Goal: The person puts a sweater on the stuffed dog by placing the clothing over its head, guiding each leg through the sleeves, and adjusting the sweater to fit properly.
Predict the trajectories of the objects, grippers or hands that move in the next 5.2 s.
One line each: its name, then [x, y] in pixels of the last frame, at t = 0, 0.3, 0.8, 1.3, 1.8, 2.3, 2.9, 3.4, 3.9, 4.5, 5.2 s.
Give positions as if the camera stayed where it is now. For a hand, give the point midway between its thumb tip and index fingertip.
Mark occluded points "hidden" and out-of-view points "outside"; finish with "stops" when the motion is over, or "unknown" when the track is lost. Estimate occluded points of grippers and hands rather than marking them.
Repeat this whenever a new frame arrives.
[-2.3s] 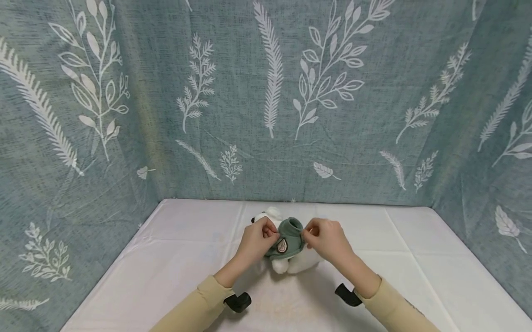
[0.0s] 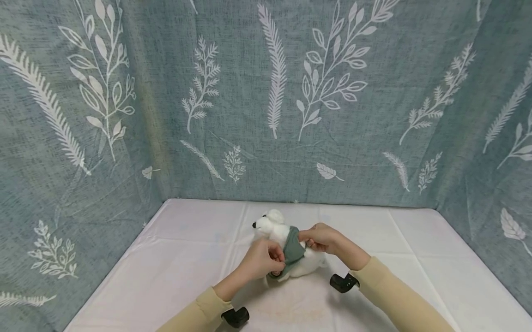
small green dog sweater: [291, 249] [289, 249] [291, 242] [293, 243] [289, 241] [283, 242] [282, 244] stops
left hand: [272, 261] [266, 258] [277, 244] [279, 241] [272, 240] [271, 229] [275, 224] [277, 223] [264, 223] [266, 233] [258, 234]

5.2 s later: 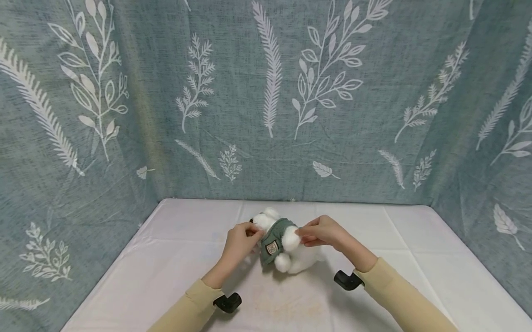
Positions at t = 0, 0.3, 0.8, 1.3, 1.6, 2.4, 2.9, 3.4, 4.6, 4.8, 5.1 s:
white stuffed dog: [288, 243] [287, 242] [287, 240] [289, 229] [287, 226] [300, 234] [305, 240] [300, 240] [293, 251] stops
small green dog sweater: [275, 242] [275, 241] [278, 236] [286, 224] [287, 224] [299, 231] [309, 232] [305, 229] [287, 236] stops
left hand: [254, 233] [255, 249] [267, 246] [264, 229] [263, 218] [282, 226] [293, 228] [277, 221] [265, 237] [257, 234] [267, 232]
right hand: [287, 231] [283, 219] [278, 223] [290, 220] [290, 227] [295, 245] [302, 251] [306, 231] [296, 229] [288, 235] [290, 236]

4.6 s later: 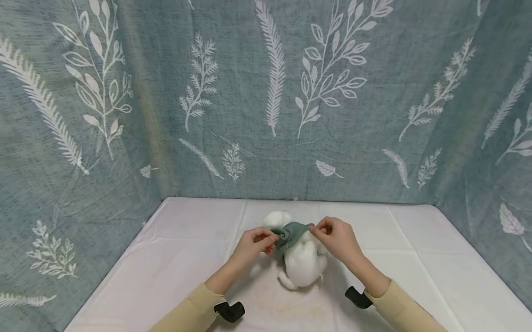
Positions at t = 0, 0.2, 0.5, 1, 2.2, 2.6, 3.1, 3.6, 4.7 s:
small green dog sweater: [290, 235] [288, 237] [291, 236] [298, 235] [297, 236] [301, 237] stops
left hand: [268, 236] [260, 233] [270, 231] [277, 231] [284, 229] [285, 231] [288, 233] [290, 235] [283, 233]
right hand: [299, 228] [291, 234] [293, 235] [311, 230] [295, 227] [295, 237] [294, 231] [293, 232] [304, 246]

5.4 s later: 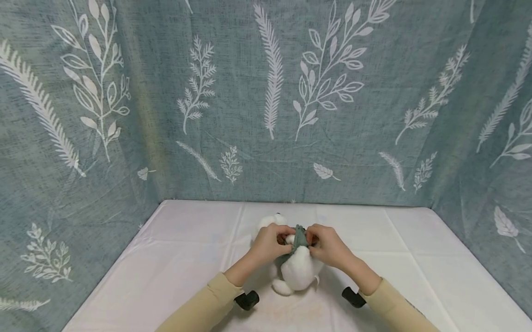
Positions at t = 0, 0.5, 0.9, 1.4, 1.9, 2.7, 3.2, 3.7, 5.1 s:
white stuffed dog: [293, 255] [293, 255] [293, 255] [293, 255] [293, 255] [293, 255] [293, 255] [293, 253] [299, 224]
small green dog sweater: [299, 240] [300, 240] [296, 245] [298, 245] [297, 245] [292, 246] [291, 246] [291, 245] [300, 239]
left hand: [283, 237] [284, 238] [281, 234] [288, 236] [284, 234] [281, 233] [273, 230] [268, 241] [277, 227]
right hand: [298, 242] [301, 248] [301, 251] [294, 243] [295, 247] [296, 248] [299, 223] [295, 236] [302, 228]

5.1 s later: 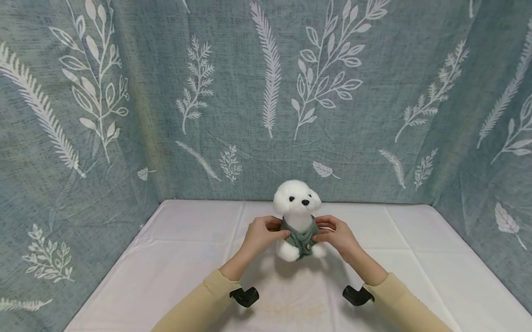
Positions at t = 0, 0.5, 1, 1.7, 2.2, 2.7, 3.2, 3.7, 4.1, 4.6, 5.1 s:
white stuffed dog: [298, 222] [299, 230] [296, 239] stops
small green dog sweater: [299, 237] [300, 248] [297, 257] [298, 257] [297, 257] [293, 248] [293, 248] [294, 248] stops
left hand: [277, 226] [275, 233] [272, 242] [278, 210] [279, 211] [264, 200] [267, 200] [277, 210] stops
right hand: [302, 226] [303, 236] [301, 245] [290, 211] [289, 211] [300, 221] [302, 232] [295, 249] [307, 254] [306, 240] [302, 230]

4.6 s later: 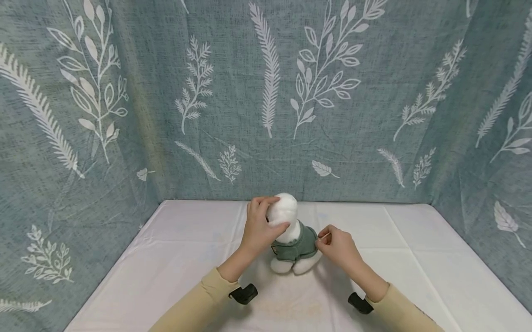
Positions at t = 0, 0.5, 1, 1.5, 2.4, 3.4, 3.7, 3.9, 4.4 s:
small green dog sweater: [298, 246] [297, 246] [299, 246] [298, 246] [298, 246] [286, 251] [285, 252] [284, 252] [292, 251]
left hand: [274, 209] [274, 210] [275, 211] [273, 212] [274, 212] [262, 200] [262, 201] [260, 204] [258, 209]
right hand: [306, 239] [302, 229] [308, 236] [294, 226] [296, 230] [275, 216] [273, 218] [273, 220] [282, 221]

